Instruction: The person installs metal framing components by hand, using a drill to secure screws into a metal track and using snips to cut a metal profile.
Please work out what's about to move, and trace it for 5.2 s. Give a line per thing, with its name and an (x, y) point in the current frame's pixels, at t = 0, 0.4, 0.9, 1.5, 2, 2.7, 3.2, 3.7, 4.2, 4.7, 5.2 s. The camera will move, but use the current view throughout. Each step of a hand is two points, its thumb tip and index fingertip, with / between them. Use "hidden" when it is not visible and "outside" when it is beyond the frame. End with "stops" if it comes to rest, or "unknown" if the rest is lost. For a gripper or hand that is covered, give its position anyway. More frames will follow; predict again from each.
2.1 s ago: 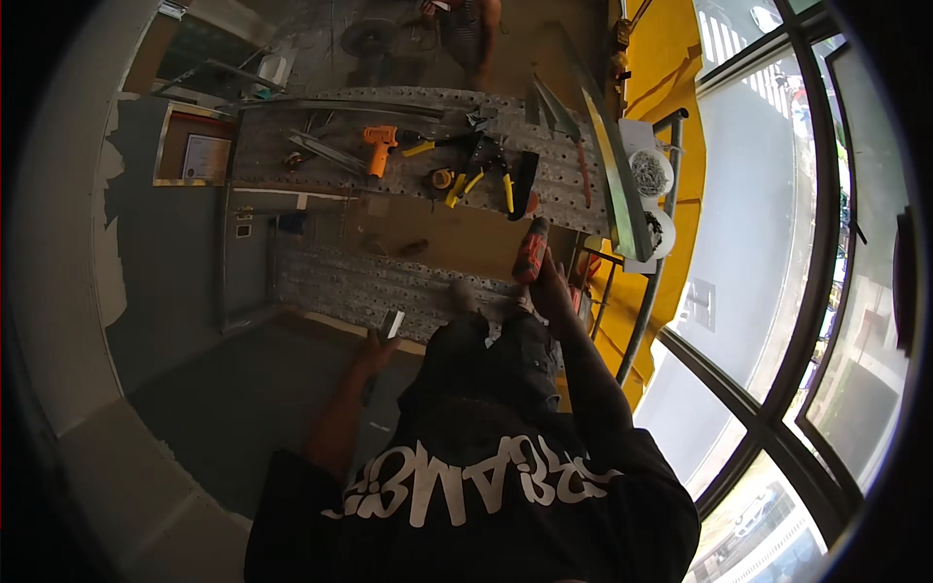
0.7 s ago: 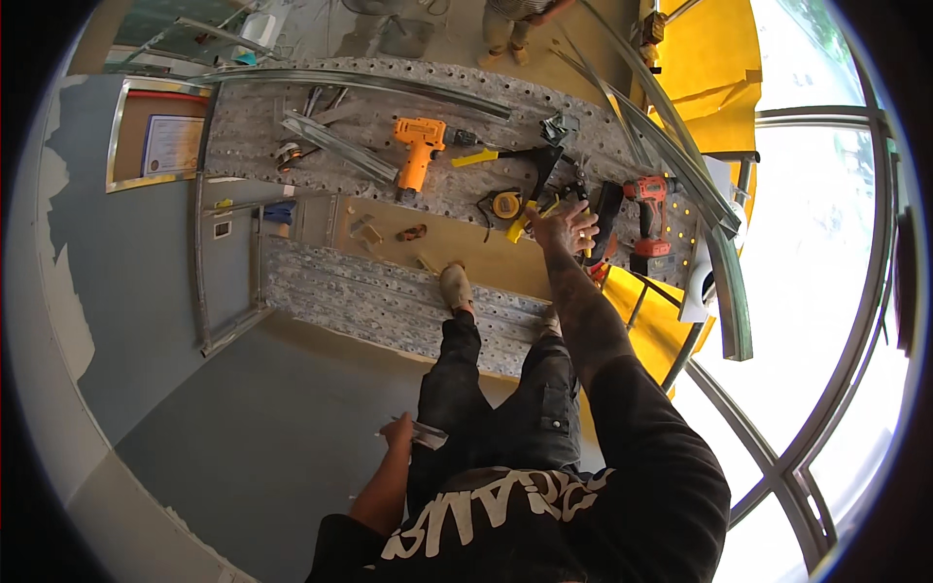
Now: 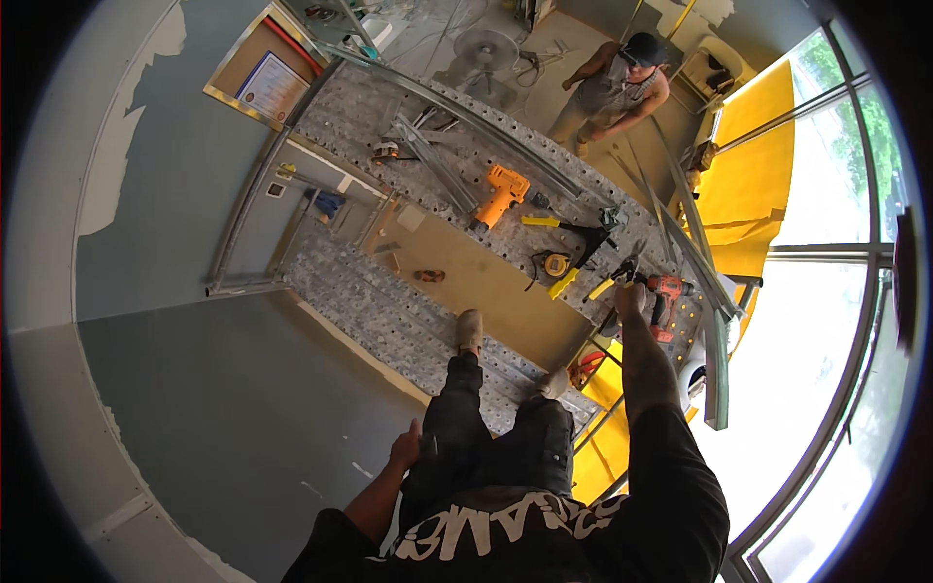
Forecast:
yellow-handled tin snips: (620, 277) (620, 376) (575, 531) (628, 565) outside outside outside outside outside outside outside
short metal profile piece: (398, 412) (394, 388) (398, 401) (463, 489) (495, 519) (523, 554) outside outside outside outside outside
left hand: (418, 423)/(419, 437) (395, 356)/(401, 376) (420, 384)/(411, 388) (470, 498)/(497, 468) (522, 517)/(537, 489) (551, 556)/(566, 530) outside/(623, 572) outside outside outside outside/(594, 578)
right hand: (614, 284)/(627, 287) (622, 379)/(629, 382) (568, 526)/(588, 508) (616, 540)/(624, 533) (597, 582)/(601, 550) (610, 579)/(653, 562) outside outside outside outside outside/(621, 568)

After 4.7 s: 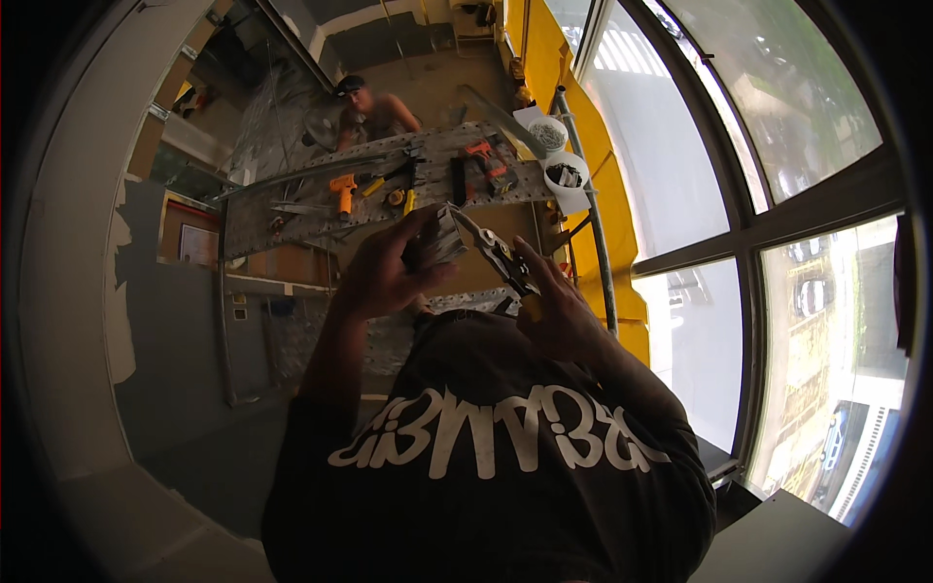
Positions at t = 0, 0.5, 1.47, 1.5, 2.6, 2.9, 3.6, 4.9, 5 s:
yellow-handled tin snips: (504, 261) (495, 270) (472, 279) (469, 279) (472, 264) (468, 272) (467, 289) (478, 289) (476, 294)
short metal profile piece: (434, 242) (405, 262) (379, 283) (379, 283) (402, 260) (377, 283) (375, 296) (416, 283) (413, 291)
left hand: (447, 272)/(436, 210) (414, 250)/(425, 250) (395, 234)/(419, 261) (397, 236)/(420, 262) (407, 231)/(407, 221) (407, 248)/(417, 265) (398, 261)/(412, 289) (419, 314)/(417, 275) (411, 319)/(413, 284)
right hand: (530, 310)/(523, 244) (516, 312)/(513, 268) (499, 319)/(493, 278) (497, 316)/(491, 276) (493, 301)/(488, 267) (491, 312)/(488, 269) (490, 329)/(482, 282) (494, 321)/(490, 292) (492, 323)/(491, 297)

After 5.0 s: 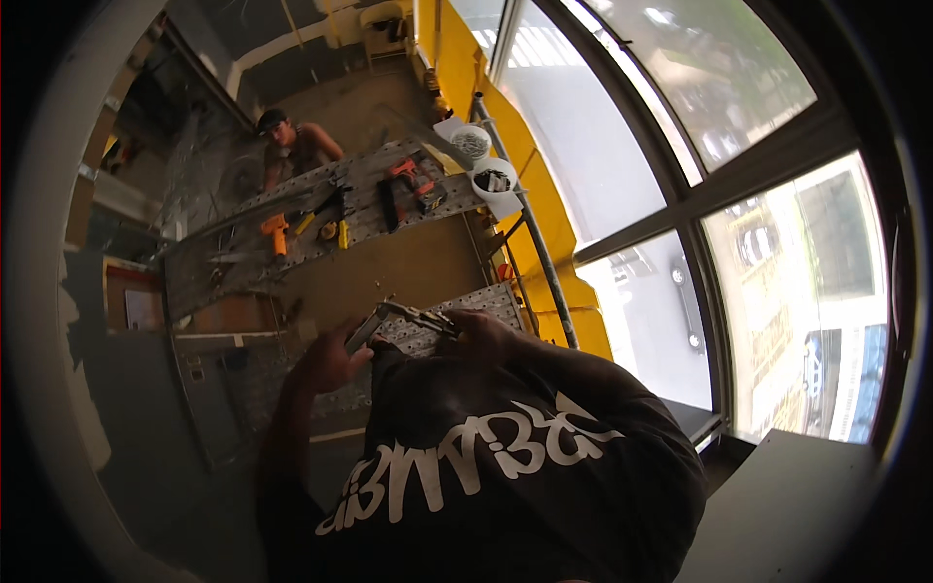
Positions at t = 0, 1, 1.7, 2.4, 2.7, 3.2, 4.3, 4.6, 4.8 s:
yellow-handled tin snips: (430, 321) (408, 325) (389, 246) (373, 221) (364, 222) (361, 222) (361, 222) hidden hidden
short metal profile piece: (366, 328) (309, 326) (258, 311) (333, 452) (331, 442) (328, 419) (340, 478) (330, 500) (317, 497)
left hand: (371, 357)/(364, 321) (320, 342)/(318, 321) (267, 318)/(265, 305) (344, 452)/(337, 460) (345, 442)/(337, 451) (342, 417)/(341, 425) (301, 463)/(334, 459) (297, 488)/(327, 480) (287, 484)/(313, 476)
right hand: (450, 345)/(444, 319) (423, 342)/(418, 313) (365, 259)/(370, 255) (357, 217)/(361, 217) (359, 205)/(364, 207) (395, 279)/(400, 283) (361, 257)/(357, 248) (355, 234)/(350, 230) (338, 228)/(334, 217)

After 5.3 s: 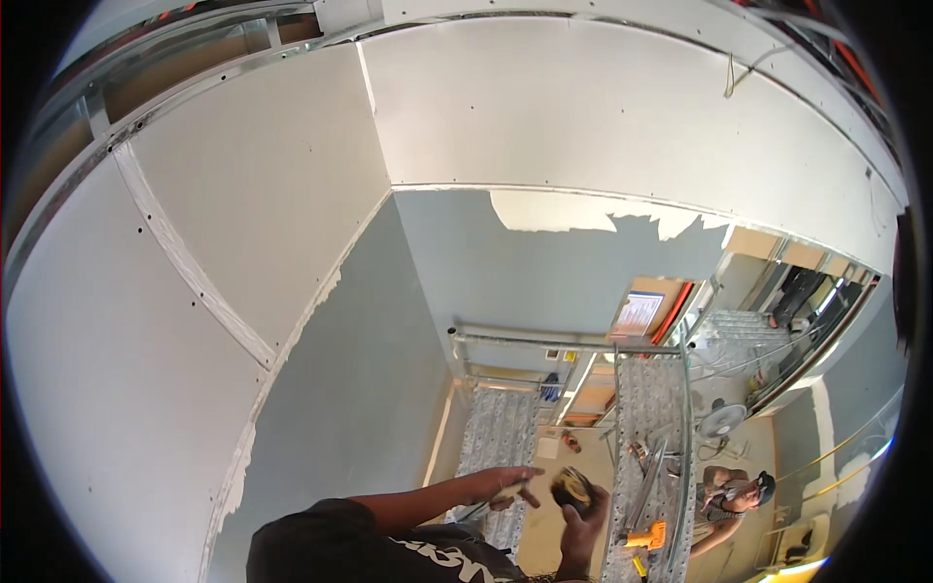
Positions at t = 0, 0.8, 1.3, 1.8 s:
short metal profile piece: (493, 500) (395, 263) (492, 273) (494, 298)
yellow and black tape measure: (571, 490) (534, 331) (592, 185) (599, 141)
left hand: (524, 479)/(538, 469) (416, 232)/(414, 229) (500, 249)/(504, 250) (502, 274)/(508, 277)
right hand: (564, 510)/(593, 488) (531, 365)/(538, 344) (587, 175)/(591, 167) (591, 115)/(594, 114)

